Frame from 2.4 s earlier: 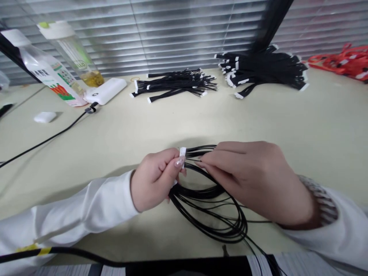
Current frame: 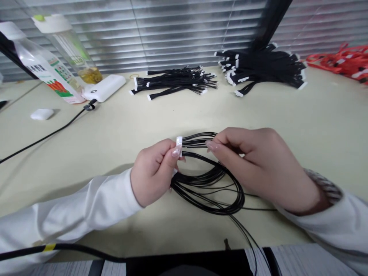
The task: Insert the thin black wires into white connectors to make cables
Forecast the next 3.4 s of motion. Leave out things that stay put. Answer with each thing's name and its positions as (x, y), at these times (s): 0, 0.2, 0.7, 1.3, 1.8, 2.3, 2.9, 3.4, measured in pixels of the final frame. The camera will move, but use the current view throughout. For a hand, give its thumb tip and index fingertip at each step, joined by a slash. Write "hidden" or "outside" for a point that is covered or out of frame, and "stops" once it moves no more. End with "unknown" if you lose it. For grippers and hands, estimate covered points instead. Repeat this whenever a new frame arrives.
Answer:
black wire cable with white connectors: (206, 172) (206, 173) (201, 165) (200, 154) (201, 157) (204, 160) (205, 164) (206, 165)
left hand: (179, 147)/(181, 163) (181, 149)/(181, 166) (174, 137)/(177, 154) (161, 128)/(168, 145) (162, 129)/(169, 147) (162, 133)/(169, 151) (165, 136)/(171, 153) (166, 135)/(172, 151)
right hand: (212, 144)/(219, 160) (210, 147)/(220, 164) (209, 148)/(215, 140) (213, 170)/(222, 180) unknown

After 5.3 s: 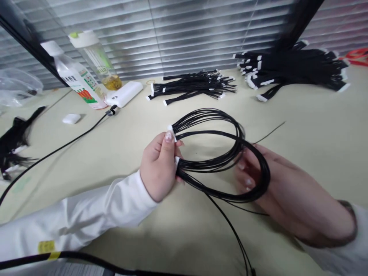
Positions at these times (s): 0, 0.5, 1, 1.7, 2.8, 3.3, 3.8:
black wire cable with white connectors: (216, 156) (219, 165) (231, 197) (231, 200) (218, 159) (216, 159) (220, 159)
left hand: (172, 130)/(180, 149) (182, 133)/(187, 151) (199, 155)/(197, 175) (202, 160)/(200, 179) (180, 134)/(187, 150) (184, 132)/(186, 149) (179, 132)/(185, 149)
right hand: (241, 143)/(241, 160) (326, 122)/(290, 112) (235, 170)/(238, 184) (238, 174)/(237, 184) unknown

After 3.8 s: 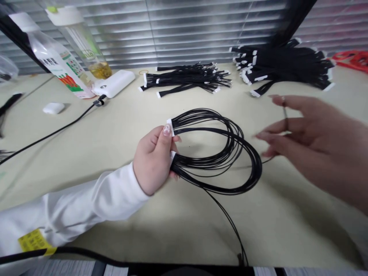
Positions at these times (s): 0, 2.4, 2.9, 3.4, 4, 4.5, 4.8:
black wire cable with white connectors: (213, 152) (219, 168) (217, 163) (220, 177) (227, 198) stops
left hand: (171, 123)/(177, 142) (176, 129)/(182, 146) (181, 130)/(185, 148) (189, 143)/(189, 161) (197, 164)/(194, 183) (200, 166)/(195, 187) (202, 164)/(197, 182)
right hand: (257, 140)/(266, 100) (222, 221)/(229, 231) unknown

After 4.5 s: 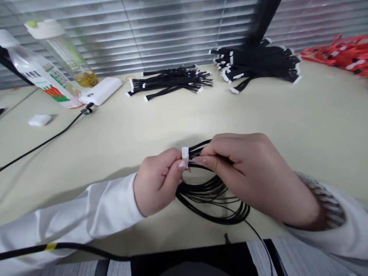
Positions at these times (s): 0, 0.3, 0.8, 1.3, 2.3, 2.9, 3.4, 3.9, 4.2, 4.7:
black wire cable with white connectors: (209, 184) (208, 184) (182, 136) (185, 138) (209, 182) (207, 184) (202, 161) (192, 144) (199, 154) (199, 159)
left hand: (184, 159)/(181, 178) (186, 156)/(184, 174) (153, 118)/(159, 135) (154, 121)/(161, 137) (175, 154)/(179, 172) (180, 155)/(180, 173) (165, 133)/(171, 152) (158, 124)/(166, 142) (164, 135)/(170, 153) (171, 143)/(175, 159)
right hand: (199, 156)/(206, 170) (199, 154)/(204, 165) (223, 162)/(224, 163) (293, 97)/(296, 57) (217, 161)/(208, 167) (217, 165)/(206, 170) (214, 161)/(227, 165) (256, 145)/(249, 140) (352, 86)/outside (194, 139)/(195, 136)

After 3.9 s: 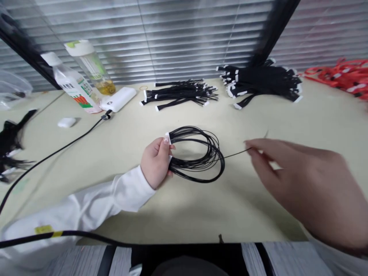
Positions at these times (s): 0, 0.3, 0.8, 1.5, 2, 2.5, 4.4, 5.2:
black wire cable with white connectors: (196, 155) (202, 165) (201, 168) (203, 169) (202, 168) (204, 174) (187, 140) (183, 134)
left hand: (169, 136)/(174, 150) (173, 145)/(177, 161) (178, 152)/(181, 165) (180, 154)/(182, 167) (177, 151)/(178, 166) (176, 159)/(179, 171) (172, 130)/(172, 143) (163, 140)/(166, 142)
right hand: (249, 160)/(245, 155) (312, 128)/(325, 91) (198, 151)/(200, 148) (200, 152)/(205, 148) (206, 151)/(208, 160) (197, 161)/(216, 176) (214, 133)/(206, 117) (223, 135)/(216, 98)

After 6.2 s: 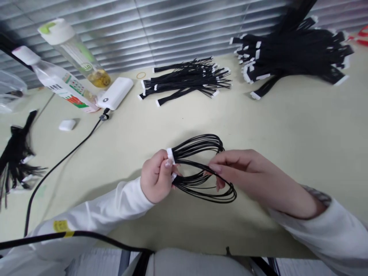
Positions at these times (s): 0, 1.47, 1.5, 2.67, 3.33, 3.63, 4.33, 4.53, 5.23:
black wire cable with white connectors: (201, 169) (197, 161) (196, 160) (242, 148) (315, 33) hidden hidden hidden hidden
black wire cable with loose ends: hidden hidden hidden hidden hidden hidden (178, 75) (221, 89) (199, 146)
left hand: (169, 161)/(174, 170) (169, 141)/(173, 155) (169, 140)/(173, 154) (170, 146)/(161, 148) (164, 94)/(160, 92) (170, 105)/(161, 101) (176, 75)/(173, 74) (212, 102)/(209, 99) (162, 151)/(160, 149)
right hand: (209, 167)/(208, 178) (225, 151)/(223, 150) (225, 147)/(223, 144) unknown

